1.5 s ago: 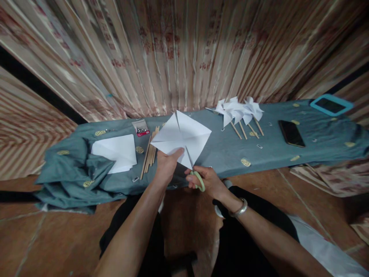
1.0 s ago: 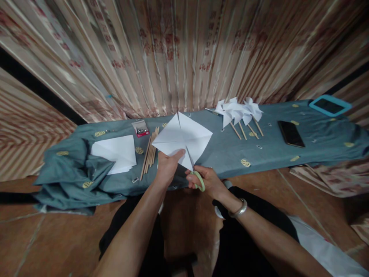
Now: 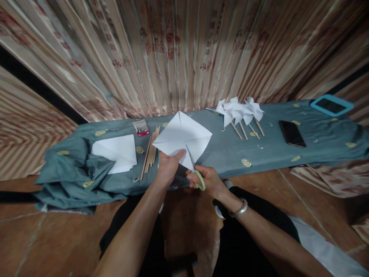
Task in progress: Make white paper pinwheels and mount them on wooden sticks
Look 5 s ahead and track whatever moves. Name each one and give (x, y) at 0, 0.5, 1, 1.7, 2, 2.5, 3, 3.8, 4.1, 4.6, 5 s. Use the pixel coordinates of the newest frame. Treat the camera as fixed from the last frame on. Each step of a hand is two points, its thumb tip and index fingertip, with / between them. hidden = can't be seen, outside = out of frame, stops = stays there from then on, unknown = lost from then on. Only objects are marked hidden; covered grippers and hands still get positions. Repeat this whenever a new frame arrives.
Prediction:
white paper square with diagonal slits: (183, 139) (183, 140) (171, 139) (187, 160) (190, 164) (190, 138) (177, 141) (168, 135) (169, 136) stops
green-handled scissors: (195, 172) (196, 173) (195, 176) (220, 148) (217, 153) (218, 145) (205, 149) (194, 175) stops
left hand: (188, 150)/(181, 147) (188, 150)/(182, 147) (176, 147)/(168, 142) (185, 166)/(180, 158) (185, 167)/(182, 160) (182, 147)/(186, 147) (188, 150)/(178, 140) (174, 147)/(167, 134) (177, 147)/(167, 135) stops
right hand: (186, 176)/(189, 179) (185, 177)/(190, 179) (187, 184)/(189, 186) (212, 148)/(209, 151) (207, 160)/(206, 155) (205, 146)/(207, 144) (193, 148)/(195, 147) (187, 180)/(184, 184) stops

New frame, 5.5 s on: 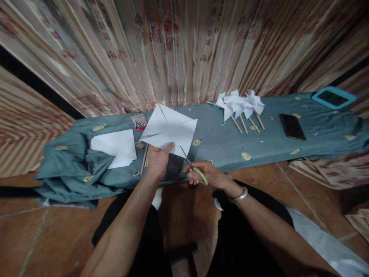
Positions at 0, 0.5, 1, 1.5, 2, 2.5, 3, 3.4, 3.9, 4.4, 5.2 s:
white paper square with diagonal slits: (170, 130) (168, 130) (170, 132) (172, 133) (173, 134) (175, 135) (177, 135) stops
left hand: (177, 142)/(168, 131) (176, 142)/(166, 130) (177, 143)/(170, 135) (178, 144)/(171, 136) (179, 145)/(173, 136) (181, 147)/(176, 139) (183, 147)/(177, 142) (183, 147)/(178, 142) stops
right hand: (186, 176)/(185, 177) (185, 177)/(186, 176) (185, 174)/(185, 174) (184, 173)/(184, 173) (184, 172)/(183, 171) (184, 172)/(184, 170) (184, 172)/(185, 169) (184, 171)/(187, 170) stops

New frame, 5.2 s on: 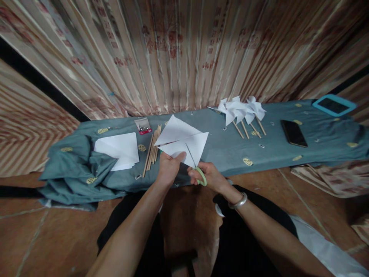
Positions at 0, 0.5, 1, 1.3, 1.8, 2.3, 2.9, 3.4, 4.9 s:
white paper square with diagonal slits: (182, 141) (182, 135) (195, 147) stops
green-handled scissors: (196, 167) (226, 167) (221, 147) (221, 148) (224, 150) stops
green and white glue stick: hidden (162, 152) (162, 152) (162, 152) (162, 152) (174, 149) (189, 145) (206, 140) (201, 138)
white glue stick cap: hidden (162, 163) (162, 163) hidden hidden hidden (176, 152) (190, 148) (162, 147)
left hand: (187, 152)/(183, 147) (188, 146)/(183, 140) (197, 156)/(193, 149) (182, 162)/(175, 145) (166, 160)/(158, 143) (171, 157)/(164, 144) (182, 156)/(179, 146) (194, 153)/(192, 147) (199, 165)/(199, 153)
right hand: (187, 174)/(189, 176) (216, 171)/(218, 167) (222, 153)/(225, 148) (223, 151)/(224, 149) (196, 151)/(196, 147) (174, 158)/(167, 152) (183, 148)/(184, 148) (197, 144)/(199, 146) (198, 143)/(200, 144)

